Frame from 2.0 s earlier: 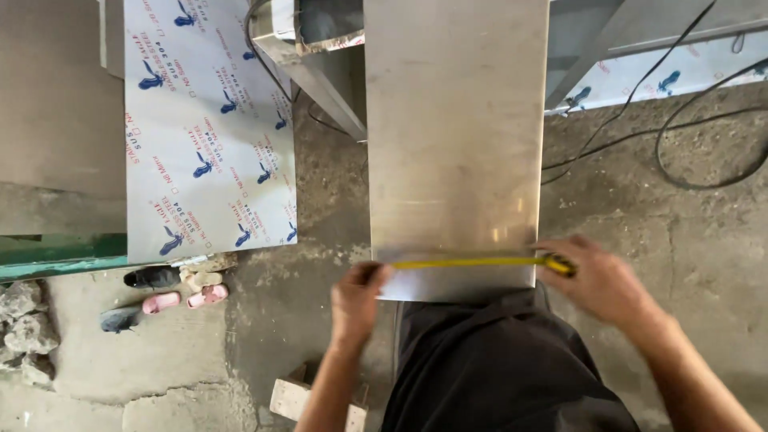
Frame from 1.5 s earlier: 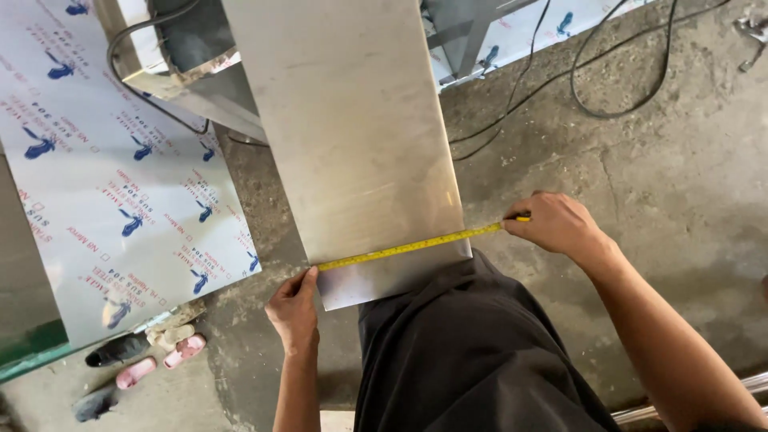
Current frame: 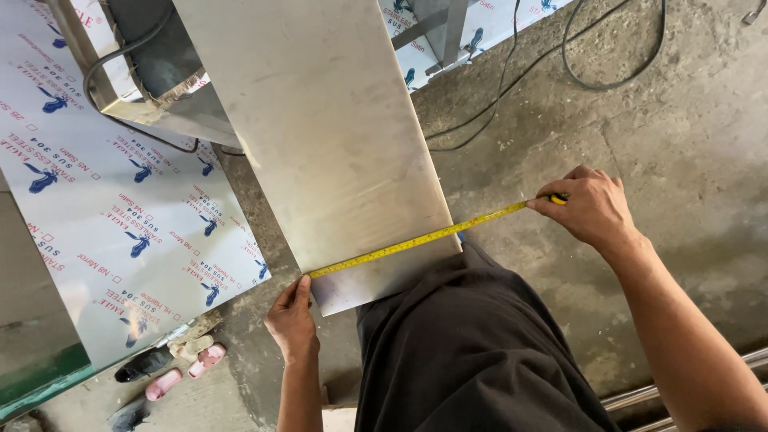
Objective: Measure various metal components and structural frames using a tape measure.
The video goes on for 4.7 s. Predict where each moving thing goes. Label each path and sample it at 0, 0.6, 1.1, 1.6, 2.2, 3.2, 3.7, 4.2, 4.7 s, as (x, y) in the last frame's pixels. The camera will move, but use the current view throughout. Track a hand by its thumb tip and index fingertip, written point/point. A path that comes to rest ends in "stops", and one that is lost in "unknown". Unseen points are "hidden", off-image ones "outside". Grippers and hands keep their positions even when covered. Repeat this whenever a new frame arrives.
yellow tape measure: (556, 199) (552, 199) (551, 199) (553, 198) (555, 196) (589, 184) (616, 177) (607, 177) (471, 208)
left hand: (305, 279)/(302, 279) (302, 281)/(304, 279) (301, 280)/(307, 279) (303, 281)/(304, 279) (305, 281)/(305, 279) (306, 281)/(306, 280) (305, 281)/(305, 280) (307, 281)/(306, 277) (310, 261)/(307, 259)
right hand: (531, 205)/(542, 197) (529, 206)/(539, 198) (528, 206)/(537, 198) (528, 206)/(539, 197) (531, 204)/(542, 195) (563, 195)/(574, 185) (588, 187)/(603, 179) (574, 190)/(588, 181) (457, 214)/(463, 200)

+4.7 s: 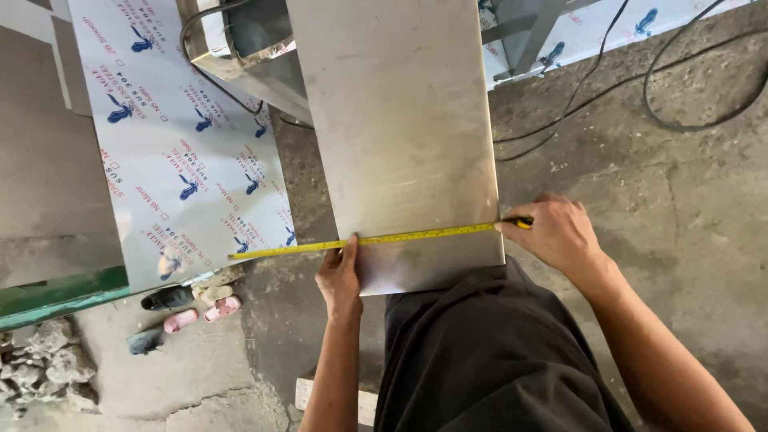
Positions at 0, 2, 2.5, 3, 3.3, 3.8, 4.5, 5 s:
yellow tape measure: (522, 223) (605, 304) (591, 255) (581, 221) (566, 183) (556, 143) (497, 132) (507, 118)
rectangular stainless steel panel: (402, 126) hidden (403, 156) (410, 78) (405, 45) (389, 60) (422, 76) (422, 76)
right hand: (507, 225)/(516, 213) (611, 282)/(598, 285) unknown

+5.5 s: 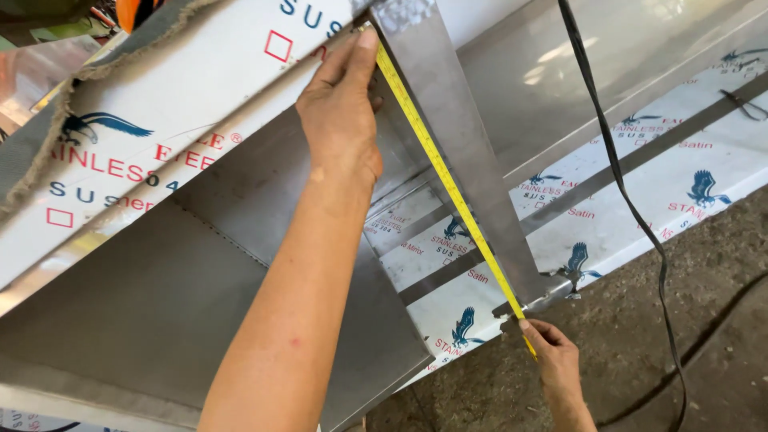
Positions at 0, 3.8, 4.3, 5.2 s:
yellow tape measure: (532, 341) (548, 336) stops
left hand: (367, 38)/(370, 35) (265, 64)/(276, 66) (303, 36)/(291, 68) (295, 51)/(286, 76)

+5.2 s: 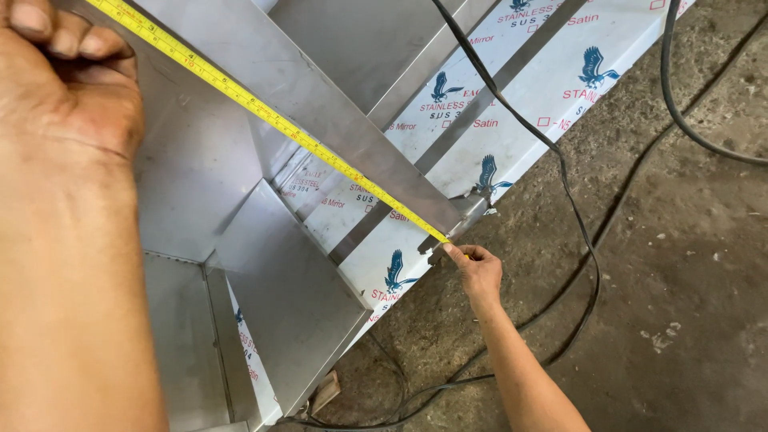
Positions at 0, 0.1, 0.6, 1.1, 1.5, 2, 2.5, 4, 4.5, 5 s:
yellow tape measure: (463, 256) (463, 256) (463, 254) (461, 254) (462, 257) (461, 258) (460, 256) (469, 271) (469, 264) (472, 265)
left hand: outside/(10, 27) outside/(9, 29) outside/(14, 39) outside/(20, 32) outside/(22, 36) outside/(15, 44) outside/(20, 39) (302, 297)/(309, 292) (308, 296)/(313, 291) (308, 295)/(314, 291)
right hand: (448, 246)/(456, 255) (447, 246)/(456, 255) (448, 247)/(457, 255) (447, 247)/(457, 256) (448, 247)/(457, 256) (447, 247)/(457, 258) (448, 246)/(458, 259) (447, 284)/(481, 269) (448, 276)/(473, 264) (450, 278)/(471, 263)

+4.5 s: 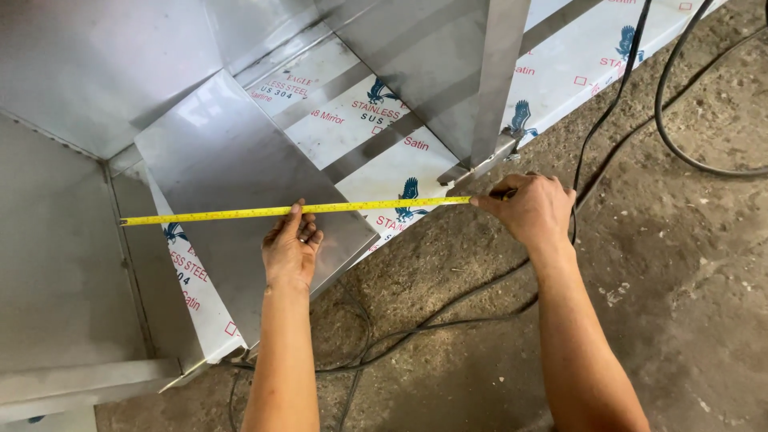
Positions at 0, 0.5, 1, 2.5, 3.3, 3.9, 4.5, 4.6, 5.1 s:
yellow tape measure: (502, 194) (504, 196) (508, 196) (523, 196) (520, 197) (521, 200) (531, 200) stops
left hand: (296, 207)/(301, 204) (297, 207)/(302, 204) (296, 208)/(301, 205) (299, 203)/(297, 192) (295, 206)/(295, 196) (295, 208)/(293, 199) (305, 201)/(303, 191) stops
right hand: (474, 205)/(498, 198) (478, 206)/(500, 195) (479, 207)/(502, 196) (496, 203)/(525, 199) (493, 205)/(522, 197) (492, 209)/(517, 202) (495, 211)/(522, 204) stops

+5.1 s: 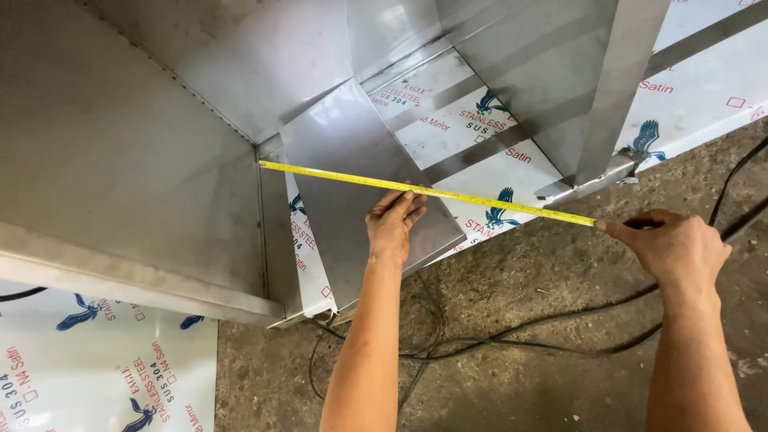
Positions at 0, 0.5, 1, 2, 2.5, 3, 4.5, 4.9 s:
yellow tape measure: (640, 224) (637, 223) (640, 225) (580, 257) (477, 277) (458, 253) (664, 149) (637, 127)
rectangular stainless steel panel: (364, 186) (364, 186) (364, 186) (364, 186) (372, 188) (358, 177) (527, 66) (523, 49)
left hand: (409, 194)/(408, 184) (406, 192)/(407, 184) (406, 193)/(408, 182) (485, 224)/(469, 195) (364, 248)/(325, 250) (350, 240)/(335, 258) (611, 213)/(544, 125) (590, 180)/(535, 98)
right hand: (603, 232)/(638, 231) (598, 233)/(635, 234) (600, 231)/(636, 232) (557, 245)/(560, 246) (459, 254)/(471, 256) (444, 238)/(455, 238) (620, 147)/(642, 144) (588, 120)/(622, 121)

